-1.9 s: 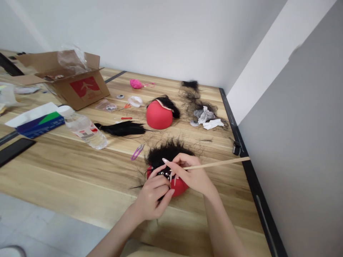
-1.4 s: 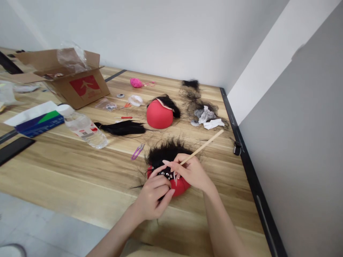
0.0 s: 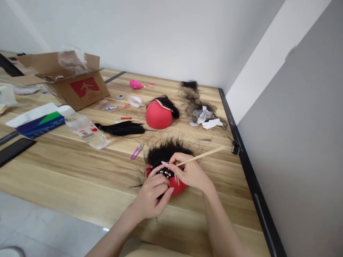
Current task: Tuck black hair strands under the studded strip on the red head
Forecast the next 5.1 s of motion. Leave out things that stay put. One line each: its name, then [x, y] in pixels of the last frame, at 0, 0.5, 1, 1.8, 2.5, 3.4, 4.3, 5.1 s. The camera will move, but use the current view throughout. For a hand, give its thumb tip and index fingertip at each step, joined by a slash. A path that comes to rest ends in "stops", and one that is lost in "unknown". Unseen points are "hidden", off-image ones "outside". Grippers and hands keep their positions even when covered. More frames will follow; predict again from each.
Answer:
long wooden stick: [198, 157] [198, 159] [196, 156] [190, 148] [190, 148] [191, 149] stops
left hand: [170, 188]/[169, 198] [170, 188]/[169, 198] [169, 189]/[168, 198] [168, 188]/[167, 198] [168, 178]/[165, 184] [171, 174]/[166, 180] stops
right hand: [168, 165]/[172, 171] [167, 166]/[171, 172] [166, 164]/[170, 172] [171, 156]/[171, 167] [171, 154]/[172, 167] [174, 153]/[172, 166] stops

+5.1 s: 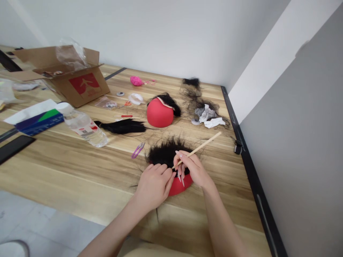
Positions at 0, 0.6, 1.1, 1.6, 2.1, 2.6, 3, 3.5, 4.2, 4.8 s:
long wooden stick: [197, 150] [197, 151] [195, 150] [191, 147] [192, 147] [189, 148] [190, 148] [189, 148] [189, 148] [192, 149]
left hand: [172, 174]/[170, 179] [170, 174]/[169, 179] [169, 176]/[167, 183] [172, 174]/[167, 181] [171, 174]/[169, 179] [169, 176]/[167, 182] [168, 179]/[165, 186] [169, 185]/[164, 195] [171, 189]/[167, 203] [175, 187]/[169, 201]

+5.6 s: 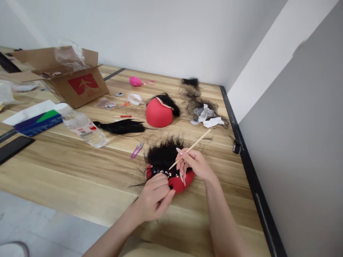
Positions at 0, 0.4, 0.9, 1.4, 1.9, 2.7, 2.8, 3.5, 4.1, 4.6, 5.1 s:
long wooden stick: [190, 148] [189, 150] [189, 150] [187, 149] [190, 149] [194, 145] [194, 146] [197, 145] [217, 143] [214, 142] [194, 148]
right hand: [180, 151]/[177, 161] [178, 152]/[176, 162] [178, 154]/[177, 164] [176, 153]/[179, 163] [178, 151]/[182, 161] [179, 152]/[181, 157] [179, 151]/[181, 156] [188, 144]/[186, 151] [206, 138]/[203, 144] [204, 138]/[202, 148] [184, 146]/[187, 157]

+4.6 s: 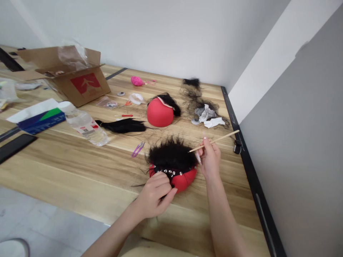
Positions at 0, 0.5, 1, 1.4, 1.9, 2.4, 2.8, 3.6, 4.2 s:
long wooden stick: [214, 141] [195, 147] [191, 146] [191, 146] [191, 146] [208, 141] [201, 144] [191, 145] [191, 145]
right hand: [204, 138]/[202, 147] [185, 145]/[187, 156] [178, 149]/[180, 160] [177, 150]/[180, 160] [179, 148]/[181, 157] [192, 141]/[190, 148] [189, 145]/[189, 155] [177, 151]/[180, 160] [177, 151]/[179, 160]

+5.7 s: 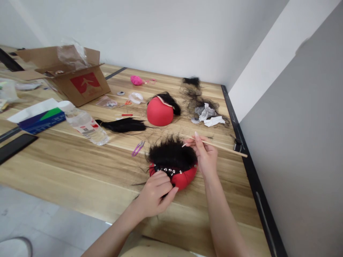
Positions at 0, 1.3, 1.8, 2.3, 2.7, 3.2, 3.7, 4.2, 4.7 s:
long wooden stick: [217, 146] [190, 143] [201, 139] [196, 165] [188, 170] [188, 167] [190, 168] [184, 172] [192, 163]
left hand: [174, 187]/[168, 200] [175, 187]/[170, 199] [175, 187]/[169, 200] [175, 187]/[169, 199] [174, 187]/[169, 200] [173, 188]/[168, 200] [169, 180]/[165, 191] [165, 180]/[162, 193] [161, 179]/[158, 192]
right hand: [196, 138]/[192, 139] [175, 150]/[177, 158] [185, 142]/[183, 150] [174, 164]/[172, 160] [171, 166]/[171, 171] [174, 158]/[172, 164] [171, 165]/[169, 161] [167, 167]/[165, 165] [178, 148]/[177, 148]

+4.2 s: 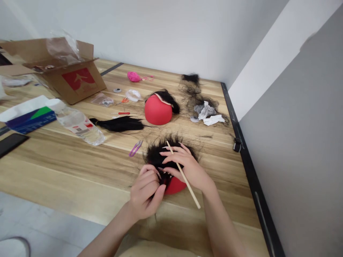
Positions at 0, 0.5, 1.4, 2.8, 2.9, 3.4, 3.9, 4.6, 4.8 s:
long wooden stick: [183, 174] [191, 165] [185, 195] [187, 197] [186, 197] [177, 194] [182, 195] [181, 188] [185, 188]
left hand: [163, 185]/[161, 198] [159, 183]/[156, 197] [153, 179]/[159, 182] [154, 180]/[161, 186] [154, 179]/[161, 185] [154, 178]/[165, 182] [154, 176]/[160, 187] [151, 182]/[161, 191] [150, 179]/[156, 191]
right hand: [166, 170]/[163, 167] [177, 149]/[176, 149] [165, 179]/[154, 178] [168, 182]/[157, 178] [168, 180]/[157, 179] [165, 179]/[153, 176] [167, 182]/[153, 179] [173, 176]/[162, 181] [175, 176]/[164, 179]

